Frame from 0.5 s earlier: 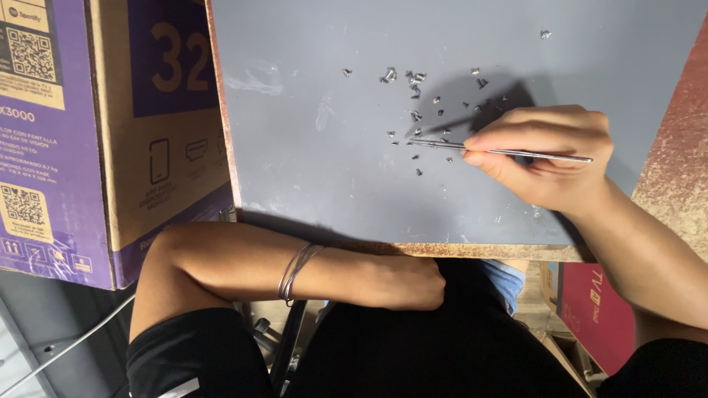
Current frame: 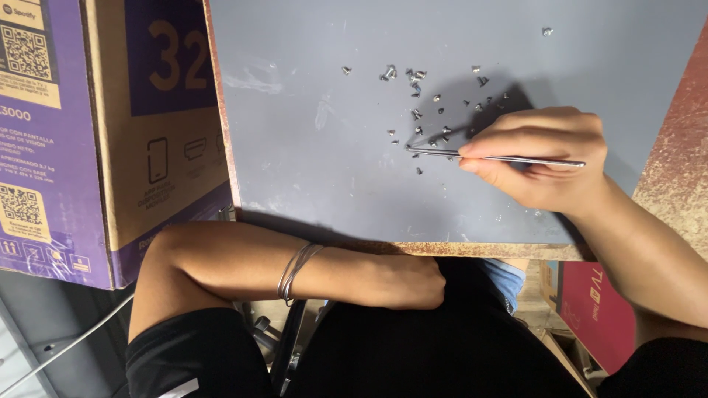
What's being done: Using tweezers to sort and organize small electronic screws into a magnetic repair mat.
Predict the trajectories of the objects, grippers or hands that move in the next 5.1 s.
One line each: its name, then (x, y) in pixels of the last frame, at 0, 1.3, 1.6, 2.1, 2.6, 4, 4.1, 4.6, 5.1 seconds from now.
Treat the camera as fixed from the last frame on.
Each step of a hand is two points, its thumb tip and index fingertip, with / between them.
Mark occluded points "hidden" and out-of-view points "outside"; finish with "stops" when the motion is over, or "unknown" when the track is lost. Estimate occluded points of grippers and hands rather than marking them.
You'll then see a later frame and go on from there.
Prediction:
metal tweezers: (496, 157) (511, 154) (512, 150) (518, 149) (518, 141) (550, 118) (545, 115) (510, 107) (515, 101)
right hand: (461, 160)/(467, 153) (471, 153)/(479, 148) (471, 152)/(480, 146) (477, 150)/(487, 145) (477, 138)/(489, 134) (501, 113)/(519, 105) (498, 108)/(513, 99) (471, 102)/(481, 93) (476, 96)/(486, 91)

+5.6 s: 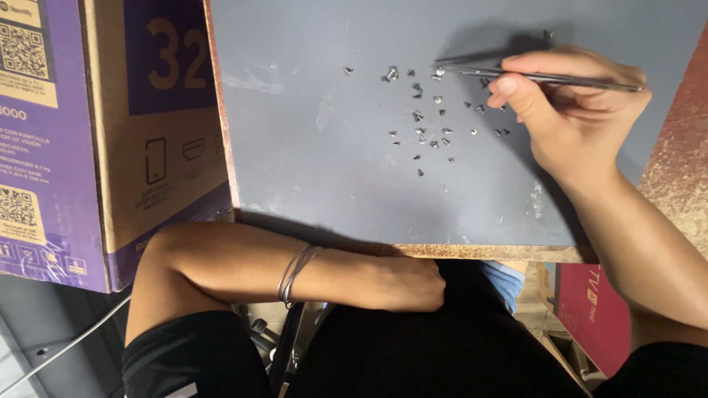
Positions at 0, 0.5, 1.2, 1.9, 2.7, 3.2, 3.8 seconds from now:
metal tweezers: (540, 77) (564, 75) (580, 83) (576, 105) (549, 107) (526, 117) (520, 100)
wide-head silver screw: (439, 72) (458, 61) (456, 77) stops
right hand: (499, 72)/(507, 66) (516, 66)/(526, 61) (526, 61)/(540, 64) (517, 89)/(533, 94) (500, 95)/(514, 92) (479, 113)/(494, 98) (475, 93)/(491, 87)

